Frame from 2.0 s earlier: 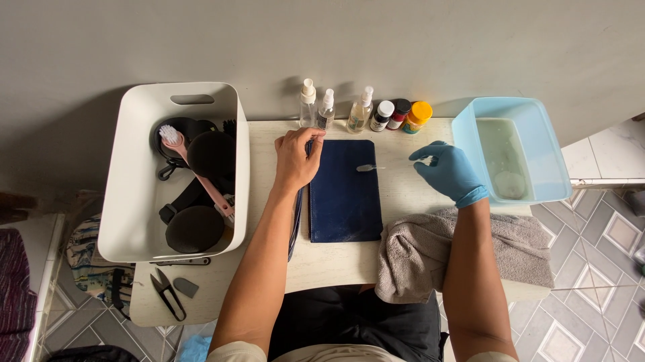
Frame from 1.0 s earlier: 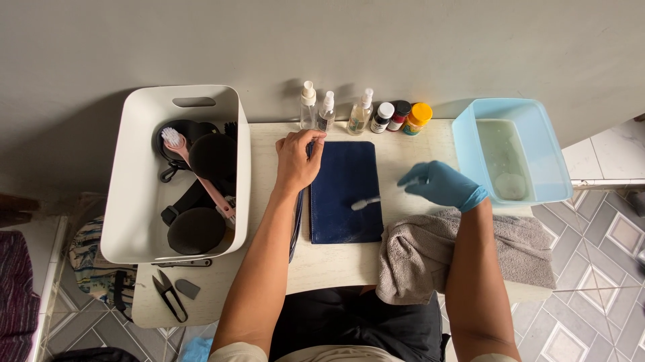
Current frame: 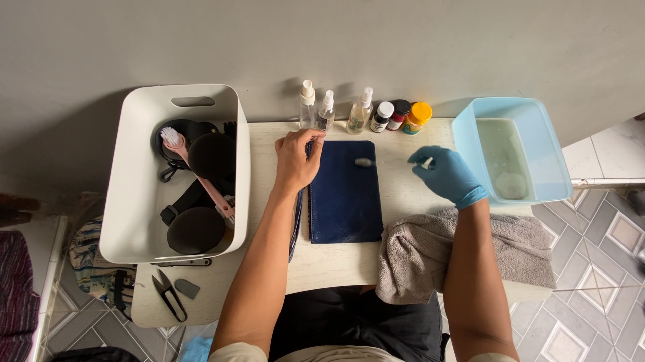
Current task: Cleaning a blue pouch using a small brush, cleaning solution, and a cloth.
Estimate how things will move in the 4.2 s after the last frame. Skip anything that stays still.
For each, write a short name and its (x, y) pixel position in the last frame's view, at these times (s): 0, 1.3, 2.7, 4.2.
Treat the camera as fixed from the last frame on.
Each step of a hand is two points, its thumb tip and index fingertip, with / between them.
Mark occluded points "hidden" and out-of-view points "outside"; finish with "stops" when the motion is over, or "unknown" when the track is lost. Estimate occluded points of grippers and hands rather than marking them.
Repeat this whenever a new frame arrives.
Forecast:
small white toothbrush: (392, 164) (384, 197) (376, 211) (379, 190)
right hand: (411, 173)/(408, 163) (401, 182)/(399, 179) (395, 192)/(388, 192) (401, 184)/(393, 181)

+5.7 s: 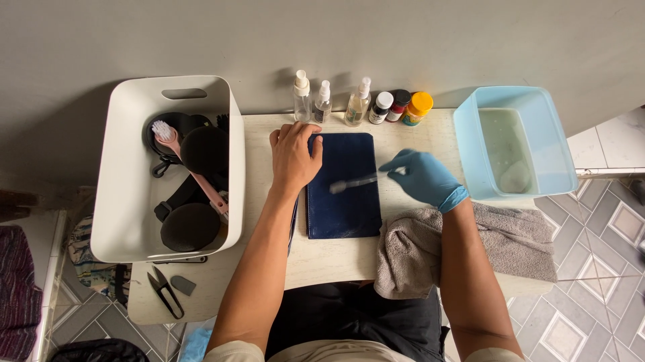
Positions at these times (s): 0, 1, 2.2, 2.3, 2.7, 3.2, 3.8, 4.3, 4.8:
small white toothbrush: (367, 180) (357, 194) (413, 150) (463, 124) (485, 100) (480, 106) (480, 106) (480, 106) hidden
grey towel: (440, 246) (440, 246) (440, 246) (440, 246) (440, 246) (440, 246) (440, 246) (464, 260) (397, 194)
left hand: (319, 137)/(320, 131) (314, 135)/(286, 122) (313, 133)/(300, 133) (315, 133)/(301, 132) (313, 133)/(303, 133) (314, 133)/(305, 135) (307, 132)/(301, 140) (310, 142)/(307, 137) (306, 156)/(316, 133)
right hand: (390, 175)/(382, 172) (381, 182)/(373, 177) (439, 148)/(435, 141) (489, 128)/(487, 117) (514, 111)/(518, 105) (546, 135)/(563, 117) (558, 248)/(542, 249) (543, 268)/(517, 251) (337, 199)/(347, 206)

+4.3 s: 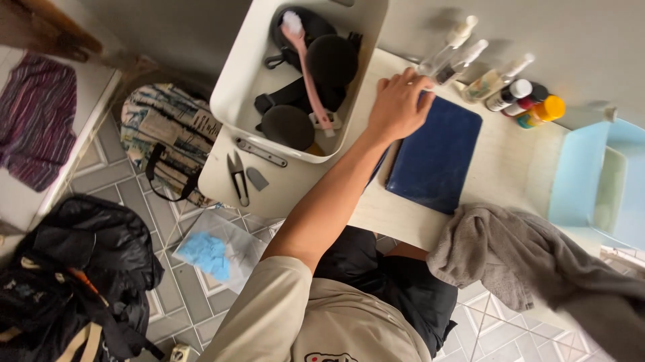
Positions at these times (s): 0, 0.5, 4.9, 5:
grey towel: (529, 266) (491, 180) (495, 199) (496, 198)
left hand: (430, 96)/(428, 90) (411, 109)/(432, 91) unknown
right hand: (618, 302)/(594, 278) (434, 161)/(440, 171) (413, 134)/(420, 105) (413, 134)/(422, 102)

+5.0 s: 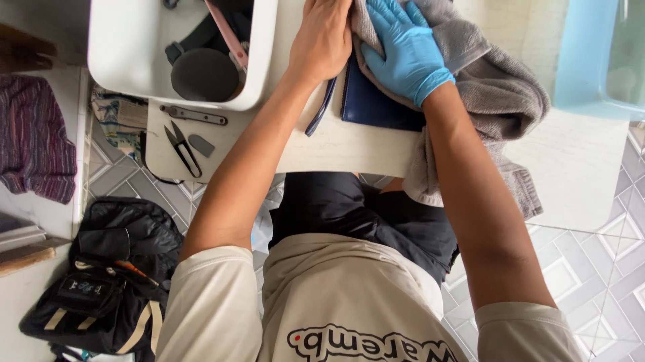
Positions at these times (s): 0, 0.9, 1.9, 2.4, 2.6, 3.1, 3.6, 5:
navy blue pouch: (375, 88) (375, 88) (375, 88) (375, 88) (375, 88) (375, 88) (375, 88) (398, 58)
grey towel: (485, 98) (476, 106) (495, 115) (493, 108) (513, 130) (470, 144) (521, 149) (564, 168)
left hand: (342, 21)/outside (276, 30)/outside (396, 124)/(368, 58) (390, 121)/(363, 55) (388, 121)/(363, 56) (360, 89)/(345, 46) (394, 119)/(374, 63) (410, 136)/(411, 98)
right hand: (362, 44)/outside (364, 50)/(366, 6) (387, 92)/(392, 45) (392, 70)/(405, 10) (418, 111)/(433, 52) (350, 148)/(338, 107) (444, 144)/(441, 100) (480, 26)/(470, 16)

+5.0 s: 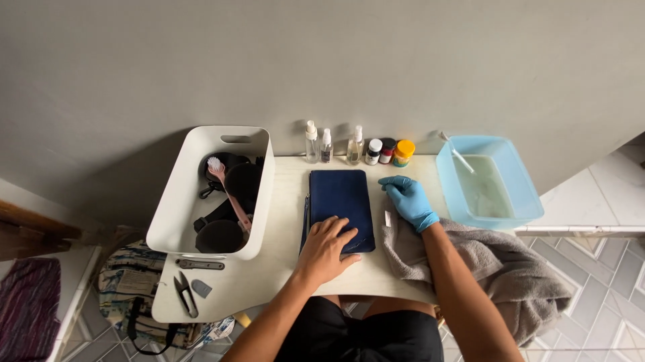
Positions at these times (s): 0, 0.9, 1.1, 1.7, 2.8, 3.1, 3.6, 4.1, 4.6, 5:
navy blue pouch: (341, 209) (314, 228) (272, 256) (272, 263) (302, 240) (318, 212) (322, 211) (320, 196) (324, 208) (327, 221)
grey towel: (482, 269) (482, 269) (476, 268) (427, 240) (448, 250) (457, 254) (442, 256) (441, 258) (432, 258) (432, 258)
left hand: (359, 259)/(355, 233) (279, 257)/(285, 253) (224, 327)/(231, 320) (217, 327)/(229, 319) (272, 285)/(274, 283) (314, 264)/(295, 242) (328, 256)/(311, 217) (307, 235)/(313, 224) (338, 244)/(335, 220) (332, 256)/(330, 233)
right hand: (386, 186)/(379, 181) (394, 194)/(398, 184) (389, 266)/(386, 232) (347, 206)/(345, 181) unknown

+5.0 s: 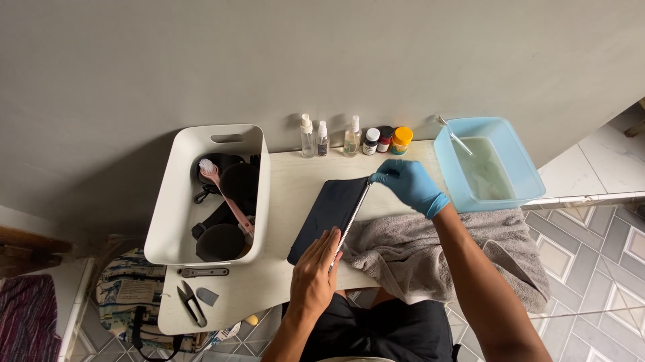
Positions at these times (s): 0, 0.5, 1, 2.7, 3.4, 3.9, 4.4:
navy blue pouch: (331, 216) (334, 198) (344, 198) (345, 199) (347, 200) (364, 199) (359, 203)
grey towel: (443, 256) (457, 256) (433, 257) stops
left hand: (340, 253)/(337, 230) (349, 221)/(340, 200) (390, 244)/(377, 201) (394, 325)/(386, 328) (327, 178)/(314, 169) (328, 179)/(328, 172) (335, 177)/(333, 166)
right hand: (375, 173)/(379, 178) (363, 280)/(346, 275) (383, 187)/(381, 184) (379, 173)/(377, 173) (379, 173)/(376, 171) (387, 169)/(382, 161) (387, 177)/(381, 170)

